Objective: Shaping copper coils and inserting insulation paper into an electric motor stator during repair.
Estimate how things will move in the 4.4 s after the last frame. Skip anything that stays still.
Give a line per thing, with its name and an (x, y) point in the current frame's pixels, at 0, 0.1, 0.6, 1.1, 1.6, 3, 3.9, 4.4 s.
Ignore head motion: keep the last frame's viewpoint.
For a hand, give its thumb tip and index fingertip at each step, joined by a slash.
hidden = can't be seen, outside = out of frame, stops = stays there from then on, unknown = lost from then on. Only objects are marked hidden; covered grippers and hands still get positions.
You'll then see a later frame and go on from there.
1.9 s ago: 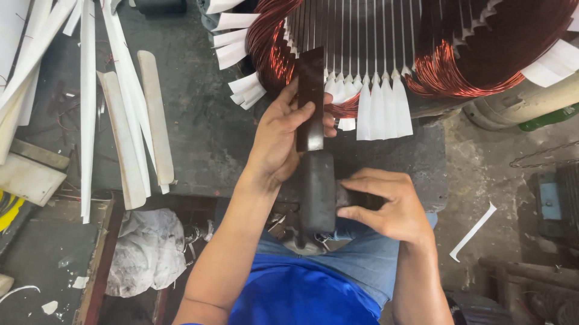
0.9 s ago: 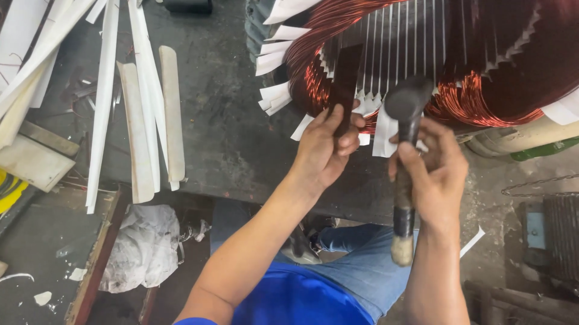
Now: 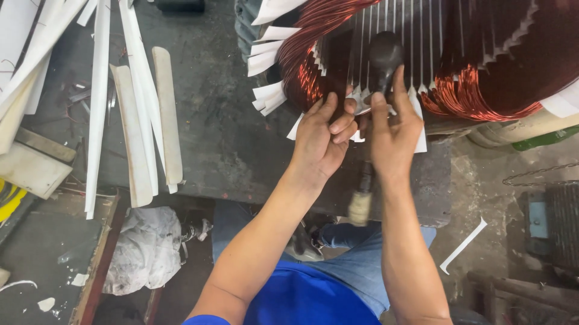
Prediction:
black rubber mallet: (375, 113) (365, 120) (394, 195) (404, 196) (397, 194) stops
flat dark brown fiber bar: (337, 81) (337, 82) (327, 156) (252, 162) stops
thin dark slot wedge: hidden hidden hidden hidden hidden (44, 139) (246, 157) (333, 93)
left hand: (333, 95)/(347, 91) (333, 95)/(347, 92) (309, 162)/(318, 177) (244, 151)/(225, 153) (56, 128)/(61, 127) (54, 128)/(55, 125) (239, 168)/(236, 158) (316, 114)/(246, 81)
right hand: (373, 99)/(388, 69) (365, 103)/(378, 72) (377, 204)/(391, 168) (352, 211)/(349, 201) (267, 263)/(256, 257) (140, 192)/(125, 182) (254, 155)/(256, 144) (337, 108)/(338, 97)

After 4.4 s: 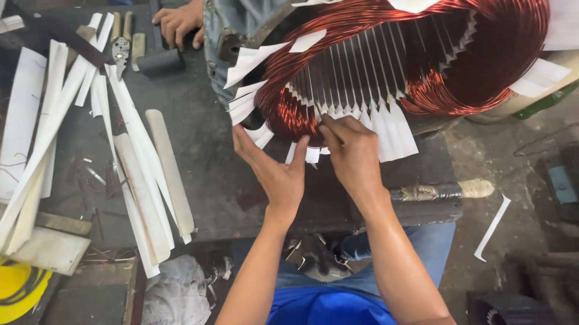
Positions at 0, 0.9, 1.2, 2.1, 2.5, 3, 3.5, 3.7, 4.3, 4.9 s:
black rubber mallet: (412, 193) (412, 193) (412, 193) (405, 195) (391, 236) (390, 276) (380, 279) (380, 233) (387, 250) (386, 203)
flat dark brown fiber bar: (258, 194) (258, 194) (258, 194) (284, 184) (284, 195) (318, 191) (324, 174) (323, 168) (324, 165) (316, 142)
left hand: (306, 137)/(235, 123) (299, 141)/(246, 128) (300, 140)/(246, 128) (283, 196)/(274, 179) (284, 208)/(282, 195) (315, 155)/(329, 150) (316, 139)/(327, 137) (314, 135)/(327, 134) (313, 137)/(331, 140) (306, 130)/(326, 134)
right hand: (324, 127)/(322, 117) (305, 117)/(309, 111) (306, 130)/(310, 117) (379, 212)/(375, 184) (378, 247)/(367, 222) (371, 291)/(355, 272) (357, 290)/(342, 273) (350, 256)/(362, 245) (361, 274)/(352, 249) (355, 222)/(380, 219)

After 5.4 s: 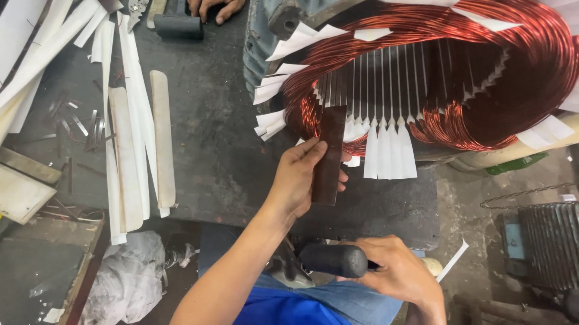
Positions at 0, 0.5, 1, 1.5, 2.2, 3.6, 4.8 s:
black rubber mallet: (362, 262) (363, 264) (365, 252) (365, 260) (371, 264) (371, 203) (409, 229)
flat dark brown fiber bar: (328, 155) (328, 159) (335, 151) (333, 150) (334, 144) (294, 198) (343, 150)
left hand: (324, 142)/(337, 150) (324, 147)/(338, 152) (327, 137)/(344, 142) (326, 137)/(343, 145) (327, 133)/(344, 138) (292, 195)/(298, 200) (337, 157)/(358, 165)
right hand: (338, 279)/(333, 255) (340, 276)/(330, 252) (340, 270)/(339, 238) (346, 270)/(338, 251) (350, 277)/(343, 253) (366, 182)/(353, 199) (409, 218)/(390, 231)

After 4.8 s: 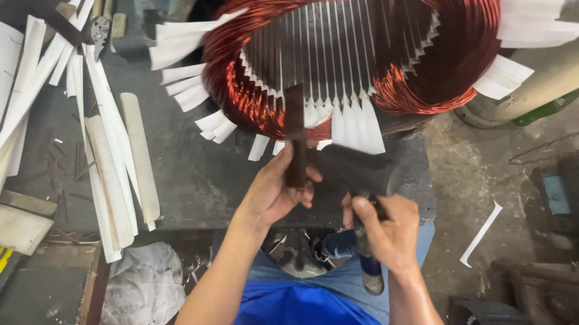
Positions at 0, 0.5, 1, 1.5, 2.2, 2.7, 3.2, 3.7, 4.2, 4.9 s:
black rubber mallet: (362, 208) (348, 135) (332, 121) (334, 108) (341, 106) (332, 120) (342, 112) (382, 238) (369, 201) (369, 201)
flat dark brown fiber bar: (295, 135) (302, 93) (308, 99) (308, 89) (303, 78) (301, 89) (301, 81) (276, 211) (255, 184) (255, 184)
left hand: (288, 144)/(316, 148) (284, 110)/(305, 105) (288, 109)/(309, 108) (288, 99)/(306, 98) (287, 94)/(303, 97) (284, 104)/(302, 107) (286, 97)/(306, 96) (248, 234)/(251, 255) (162, 191)/(157, 182) (27, 181)/(33, 184)
right hand: (357, 196)/(347, 211) (328, 109)/(330, 72) (302, 85)/(299, 64) (298, 84)/(294, 61) (310, 72)/(315, 46) (309, 92)/(314, 57) (313, 86)/(314, 60) (350, 248)/(342, 212) (338, 223)/(341, 205) (227, 269)/(217, 252)

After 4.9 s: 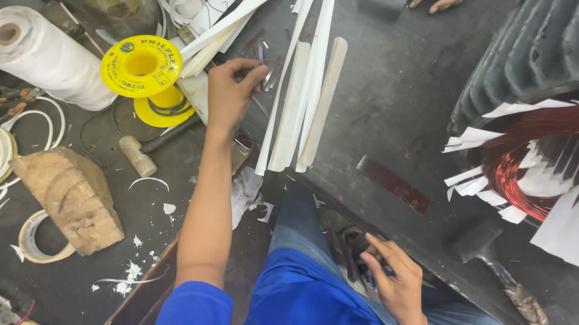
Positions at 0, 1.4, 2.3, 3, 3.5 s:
thin dark slot wedge: (256, 70) (486, 194) (539, 155) (525, 145) (541, 147)
left hand: (269, 71)/(268, 75) (486, 206)/(480, 206) (518, 136)/(544, 121) (527, 149)/(544, 140) (519, 142)/(530, 139)
right hand: (365, 255)/(367, 236) (473, 215)/(491, 199) (533, 168)/(536, 157) (522, 159)/(522, 148) (532, 164)/(535, 156)

